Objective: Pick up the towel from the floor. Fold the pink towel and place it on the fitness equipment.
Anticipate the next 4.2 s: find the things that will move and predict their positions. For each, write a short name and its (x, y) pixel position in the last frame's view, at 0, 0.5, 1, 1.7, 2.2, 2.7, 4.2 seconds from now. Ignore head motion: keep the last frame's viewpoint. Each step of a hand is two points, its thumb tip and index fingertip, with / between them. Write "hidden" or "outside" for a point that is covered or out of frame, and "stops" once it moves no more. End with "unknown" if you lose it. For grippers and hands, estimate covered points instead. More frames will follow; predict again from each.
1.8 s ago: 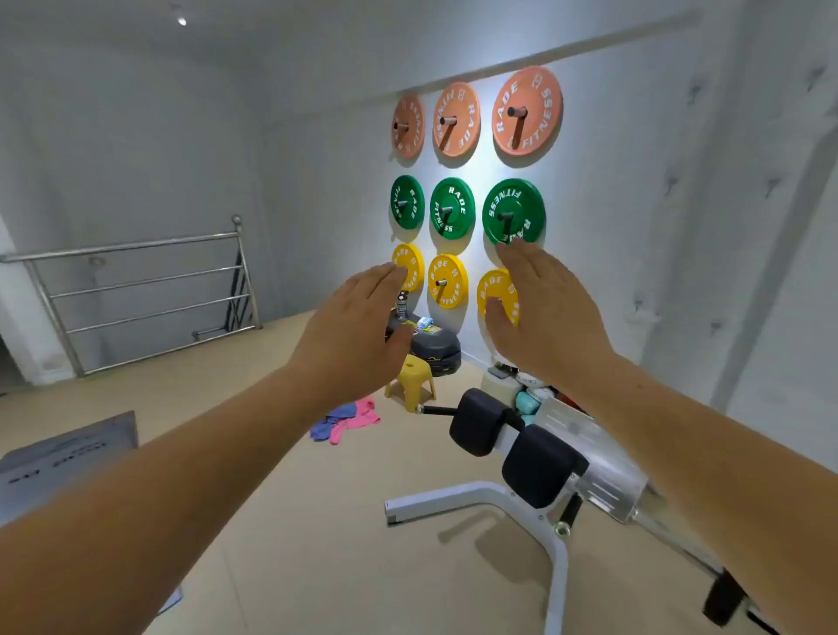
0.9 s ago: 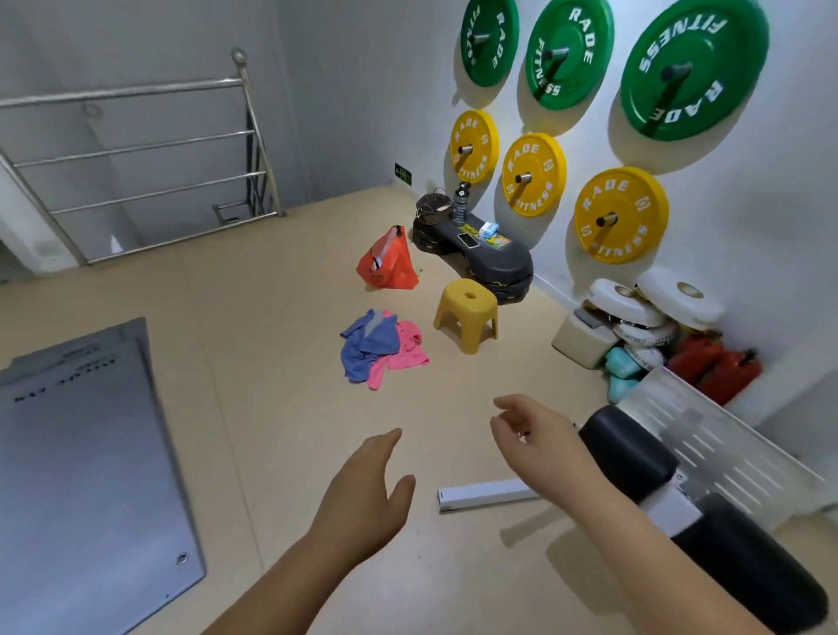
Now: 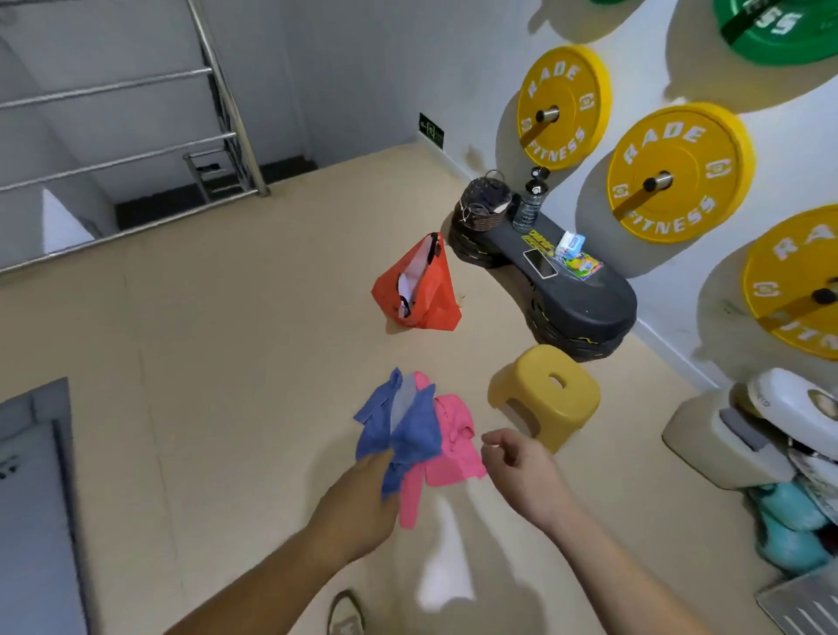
pink towel: (454, 441) (454, 441) (448, 436) (445, 386) (506, 303) outside hidden
blue towel: (418, 432) (418, 432) (418, 432) (420, 410) (466, 320) outside hidden
bunch of blue, gray and pink towels: (393, 422) (393, 422) (395, 425) (416, 394) (460, 306) (638, 582) hidden
left hand: (393, 492)/(402, 456) (423, 396)/(417, 380) (395, 403)/(381, 393) (421, 388)/(419, 386) (460, 309)/(474, 297) outside/(673, 622) unknown
right hand: (493, 454)/(483, 457) (482, 383)/(478, 382) (437, 413)/(452, 415) (429, 386)/(440, 394) (470, 308)/(486, 311) outside unknown

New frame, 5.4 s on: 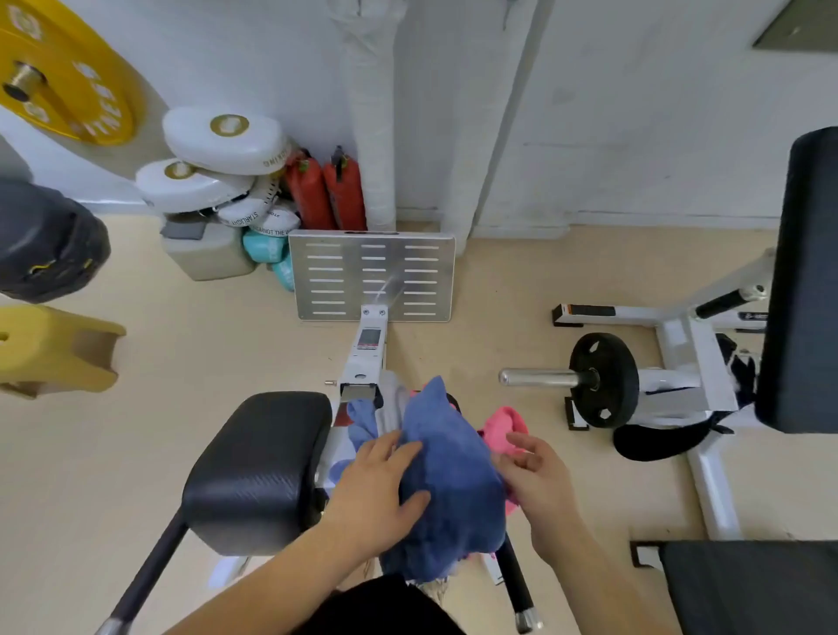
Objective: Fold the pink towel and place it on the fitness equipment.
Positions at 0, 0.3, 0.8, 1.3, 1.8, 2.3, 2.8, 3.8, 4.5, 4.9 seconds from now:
pink towel: (504, 439) (504, 483) (593, 490) outside outside outside outside outside outside outside
blue towel: (452, 478) (456, 483) (406, 582) stops
bunch of blue, gray and pink towels: (382, 422) (375, 437) stops
left hand: (429, 489)/(418, 439) (423, 483)/(419, 482) (437, 518)/(422, 488) (534, 550)/(506, 465) outside/(628, 598) outside/(737, 626) (430, 599)/(446, 593) (75, 634)/(80, 629) outside outside
right hand: (497, 464)/(504, 443) (490, 491)/(490, 478) (611, 478)/(604, 476) outside outside outside outside unknown

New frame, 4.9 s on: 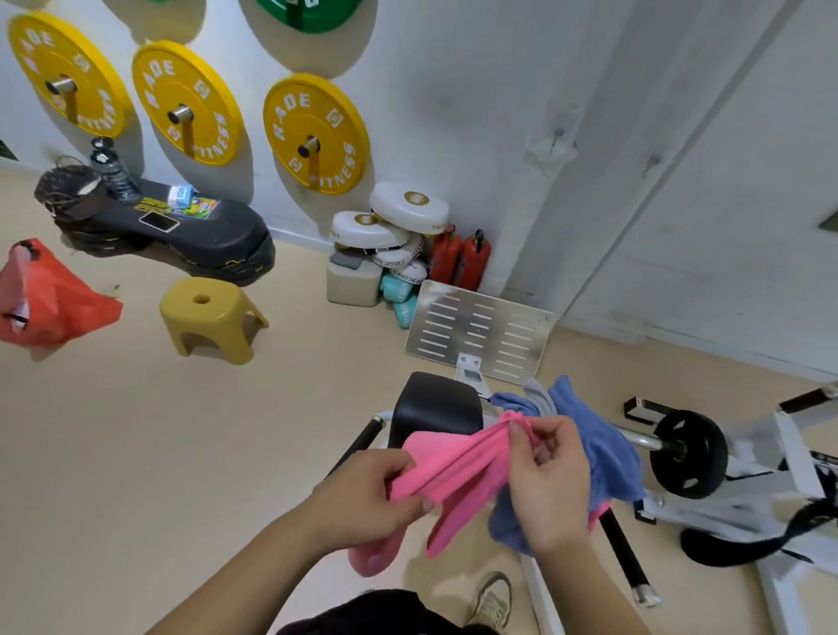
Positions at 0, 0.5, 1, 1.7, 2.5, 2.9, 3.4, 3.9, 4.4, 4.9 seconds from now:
pink towel: (452, 471) (475, 459) (437, 474) (448, 439) (448, 472) (473, 495) (543, 474) (652, 434) (700, 387) (701, 406)
left hand: (428, 501)/(398, 498) (429, 429)/(437, 448) (424, 442)/(425, 429) (451, 427)/(476, 419) (466, 476)/(487, 442) (466, 457)/(485, 441) (468, 470)/(475, 465) (587, 418)/(541, 403) (618, 369)/(627, 359) (645, 371)/(651, 363)
right hand: (512, 424)/(519, 432) (544, 405)/(546, 406) (482, 423)/(486, 427) (467, 431)/(455, 423) (474, 452)/(479, 443) (482, 453)/(472, 446) (635, 395)/(639, 403) (756, 389)/(747, 392) (816, 354)/(808, 358) (820, 375)/(810, 377)

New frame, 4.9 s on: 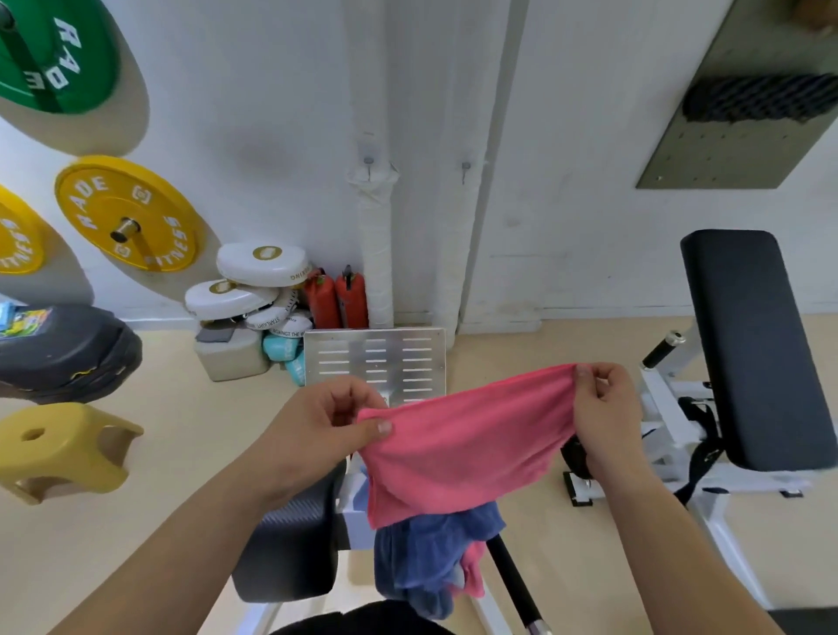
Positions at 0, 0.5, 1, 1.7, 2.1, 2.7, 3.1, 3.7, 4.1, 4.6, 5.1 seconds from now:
pink towel: (469, 443) (475, 438) (481, 432) (460, 398) (444, 394) (408, 482) (410, 500) (404, 488) (409, 470) (344, 491) (367, 486)
left hand: (383, 431)/(385, 420) (382, 448)/(384, 433) (381, 420)/(386, 419) (345, 360)/(349, 358) (317, 345)/(328, 344) (397, 423)/(410, 420) (400, 440)/(417, 424) (384, 440)/(394, 437) (345, 403)/(357, 391) (282, 397)/(299, 395) (329, 493)/(293, 448)
right hand: (584, 364)/(581, 367) (595, 354)/(589, 356) (596, 341)/(590, 346) (600, 317)/(596, 325) (571, 331)/(566, 339) (410, 423)/(408, 429) (410, 439)/(407, 434) (435, 442)/(449, 406) (439, 431)/(431, 416) (395, 480)/(398, 457) (388, 449)/(387, 410)

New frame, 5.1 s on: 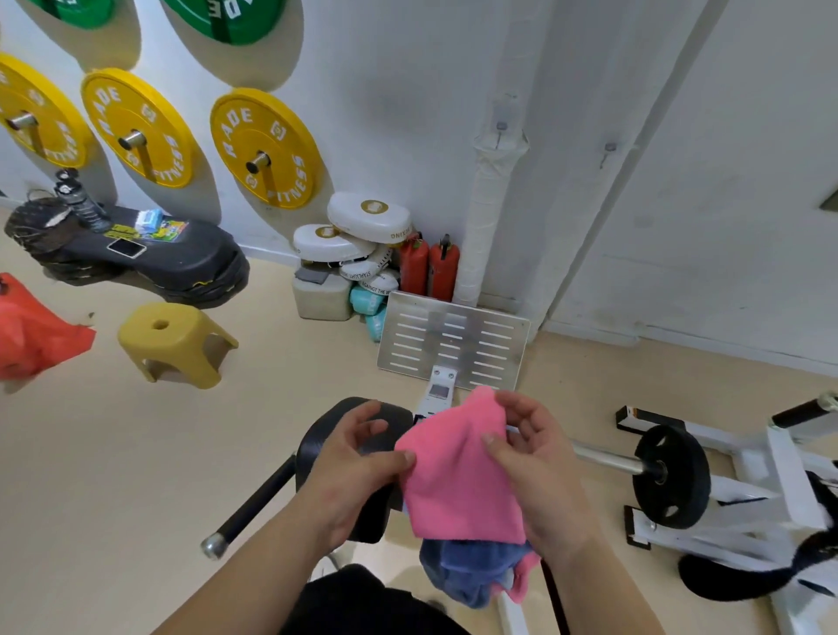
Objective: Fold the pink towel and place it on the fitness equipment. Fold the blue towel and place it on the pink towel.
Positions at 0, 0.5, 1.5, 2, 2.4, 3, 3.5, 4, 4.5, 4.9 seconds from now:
pink towel: (461, 471) (380, 404) (341, 421) (343, 436) (344, 439) stops
blue towel: (474, 560) (474, 560) (474, 560) (474, 560) (474, 560) (474, 560) (474, 560) (508, 494) (508, 494) (569, 479)
left hand: (416, 463)/(386, 407) (343, 388)/(357, 378) (319, 402)/(327, 386) (312, 428)/(325, 407) (310, 427)/(327, 401) (323, 451)/(341, 418) (368, 446)/(384, 422) (496, 489)/(493, 482) (523, 477)/(522, 479) (549, 461)/(550, 465)
right hand: (485, 438)/(493, 398) (423, 394)/(411, 372) (360, 437)/(371, 407) (369, 455)/(386, 422) (349, 464)/(375, 425) (354, 461)/(380, 419) (406, 451)/(421, 436) (527, 509)/(529, 505) (559, 482)/(556, 482) (647, 434)/(641, 446)

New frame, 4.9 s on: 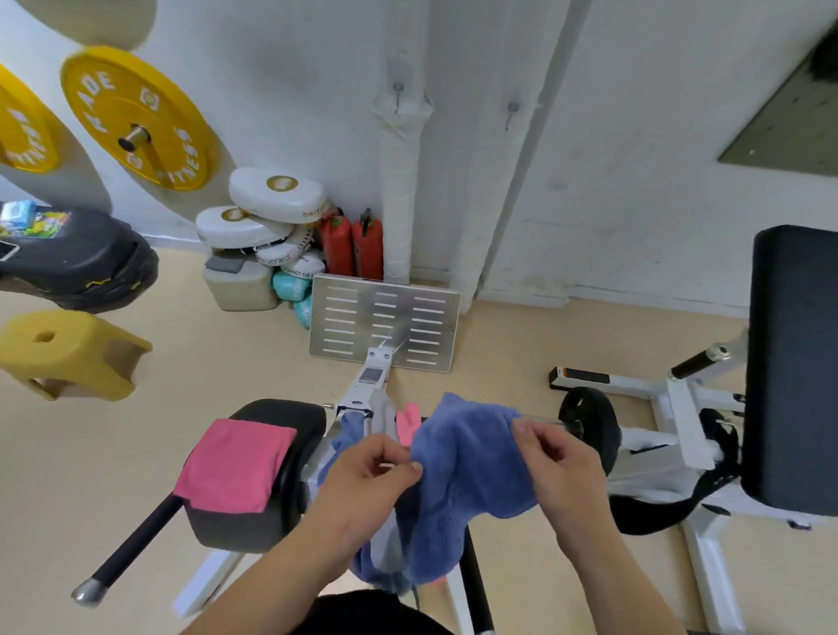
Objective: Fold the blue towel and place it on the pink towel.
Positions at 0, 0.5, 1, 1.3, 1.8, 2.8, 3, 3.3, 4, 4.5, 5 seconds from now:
blue towel: (465, 469) (523, 463) (503, 481) (487, 502) (498, 426) (507, 525) (476, 533) (448, 504) (479, 527) (453, 532) (450, 554)
left hand: (412, 471)/(412, 476) (514, 447)/(496, 455) (521, 400)/(531, 410) (587, 399)/(609, 415) (422, 309)/(402, 326) (488, 514)/(529, 495) (461, 471)/(474, 470) (368, 391)/(377, 392) (484, 524)/(486, 474) (467, 500)/(482, 491) (448, 511)/(461, 483)
right hand: (514, 428)/(506, 442) (540, 426)/(527, 440) (557, 479)/(569, 460) (548, 452)/(546, 431) (552, 491)/(582, 509) (507, 509)/(506, 516) (498, 516)/(509, 522) (532, 511)/(534, 530) (495, 499)/(480, 482) (486, 525)/(481, 496) (476, 513)/(474, 518)

